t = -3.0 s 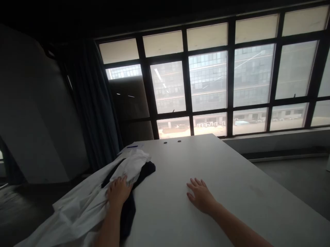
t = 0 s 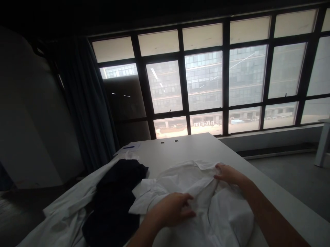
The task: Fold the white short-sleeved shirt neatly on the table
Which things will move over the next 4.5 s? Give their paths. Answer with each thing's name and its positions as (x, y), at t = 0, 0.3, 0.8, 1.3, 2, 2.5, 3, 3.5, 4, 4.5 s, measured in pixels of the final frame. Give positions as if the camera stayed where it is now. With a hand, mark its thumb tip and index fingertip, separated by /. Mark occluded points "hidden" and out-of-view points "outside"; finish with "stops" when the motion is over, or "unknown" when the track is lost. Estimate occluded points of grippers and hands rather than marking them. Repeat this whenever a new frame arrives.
white short-sleeved shirt: (199, 199) (196, 203) (194, 214) (197, 213) (202, 215) (203, 215) (190, 210) (198, 213) (190, 222) (189, 214)
left hand: (195, 215)/(195, 201) (178, 200)/(172, 180) (184, 210)/(177, 197) (185, 234)/(177, 191) (188, 226)/(177, 222) (189, 203)/(186, 185) (156, 177)/(165, 168) (163, 200)/(162, 185) (159, 193)/(158, 179) (169, 206)/(167, 189)
right hand: (215, 175)/(214, 167) (213, 179)/(212, 168) (205, 190)/(211, 194) (213, 171)/(214, 166) (210, 172)/(211, 174) (190, 173)/(191, 177) (210, 175)/(206, 175) (221, 155)/(219, 154) (189, 207)/(181, 202) (197, 208)/(191, 189)

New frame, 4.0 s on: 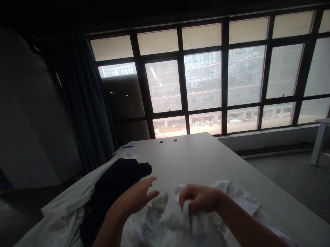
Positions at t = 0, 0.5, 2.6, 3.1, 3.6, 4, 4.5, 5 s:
white short-sleeved shirt: (188, 220) (188, 212) (182, 193) (188, 191) (188, 194) (190, 194) (186, 191) (184, 185)
left hand: (157, 192)/(157, 178) (168, 204)/(166, 188) (141, 192)/(149, 188) (194, 225)/(190, 202) (183, 245)/(176, 230) (189, 230)/(186, 206) (184, 217)/(179, 187) (188, 210)/(187, 192)
right hand: (187, 205)/(179, 201) (195, 206)/(189, 188) outside/(177, 243) (216, 190)/(212, 180) (216, 165)/(216, 165) (220, 174)/(222, 170) (192, 193)/(194, 188) (201, 174)/(203, 177)

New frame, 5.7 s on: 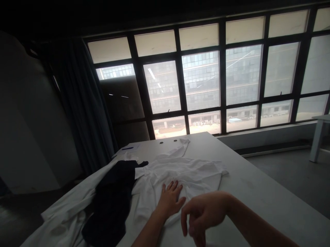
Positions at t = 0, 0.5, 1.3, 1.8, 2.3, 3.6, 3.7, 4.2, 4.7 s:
white short-sleeved shirt: (185, 184) (184, 182) (191, 180) (194, 186) (193, 188) (192, 193) (193, 192) stops
left hand: (184, 199)/(183, 186) (180, 194)/(180, 183) (187, 200)/(183, 185) (188, 212)/(186, 196) unknown
right hand: (190, 228)/(186, 228) (197, 184)/(196, 176) (247, 164)/(246, 160) (204, 170)/(202, 166) (199, 181)/(200, 171) (209, 186)/(212, 179) (213, 183)/(218, 176) (235, 178)/(232, 178) (232, 182)/(230, 180)

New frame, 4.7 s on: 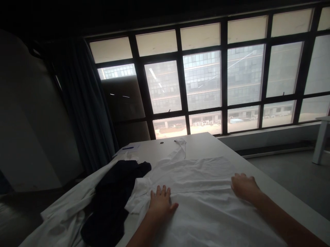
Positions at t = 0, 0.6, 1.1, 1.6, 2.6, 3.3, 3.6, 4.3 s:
white short-sleeved shirt: (195, 196) (194, 192) (196, 187) (197, 185) (197, 187) (198, 186) stops
left hand: (178, 205)/(171, 189) (181, 196)/(180, 185) (149, 182)/(147, 184) (144, 180)/(143, 184) (170, 196)/(166, 183) (176, 209)/(171, 189) (162, 212)/(157, 193) (160, 213)/(155, 194)
right hand: (233, 184)/(231, 182) (207, 188)/(207, 178) (213, 174)/(213, 167) (183, 203)/(183, 186) (210, 186)/(210, 176) (212, 199)/(211, 186) (228, 194)/(227, 182) (180, 197)/(180, 184)

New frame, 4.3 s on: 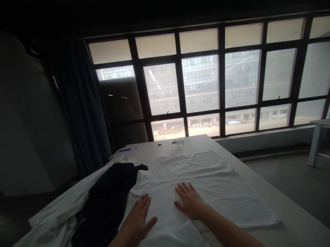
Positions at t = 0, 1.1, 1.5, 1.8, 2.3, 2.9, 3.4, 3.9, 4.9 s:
white short-sleeved shirt: (195, 189) (192, 191) (191, 191) (190, 179) stops
left hand: (154, 219)/(150, 198) (153, 223)/(152, 201) (154, 221)/(150, 197) (155, 203)/(150, 183) (170, 235)/(174, 223) outside/(179, 245) (167, 203)/(166, 205) (160, 194)/(159, 187) (170, 213)/(179, 201)
right hand: (176, 201)/(176, 188) (191, 214)/(190, 196) (224, 189)/(224, 178) (217, 179)/(218, 170) (212, 178)/(210, 175) (194, 246)/(189, 233) outside/(172, 236) (190, 187)/(192, 189) (185, 234)/(181, 229)

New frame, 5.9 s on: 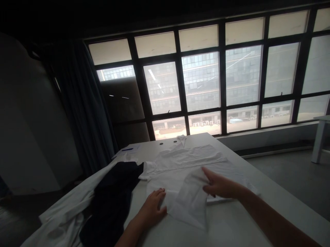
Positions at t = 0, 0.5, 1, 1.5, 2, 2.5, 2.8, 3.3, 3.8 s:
white short-sleeved shirt: (192, 176) (191, 182) (190, 184) (191, 184) (193, 185) (191, 192) stops
left hand: (168, 209)/(167, 193) (161, 240)/(162, 216) (161, 195)/(156, 203) (155, 209)/(155, 198) (196, 228)/(194, 219) (196, 242)/(188, 232) (194, 242)/(186, 240) (197, 243)/(189, 246) (195, 243)/(187, 246)
right hand: (206, 189)/(198, 178) outside/(189, 246) (201, 160)/(203, 161) (195, 179)/(197, 176) (198, 179)/(200, 174) (210, 170)/(214, 169) (214, 167)/(219, 164) (211, 158)/(208, 156) (211, 163)/(217, 162)

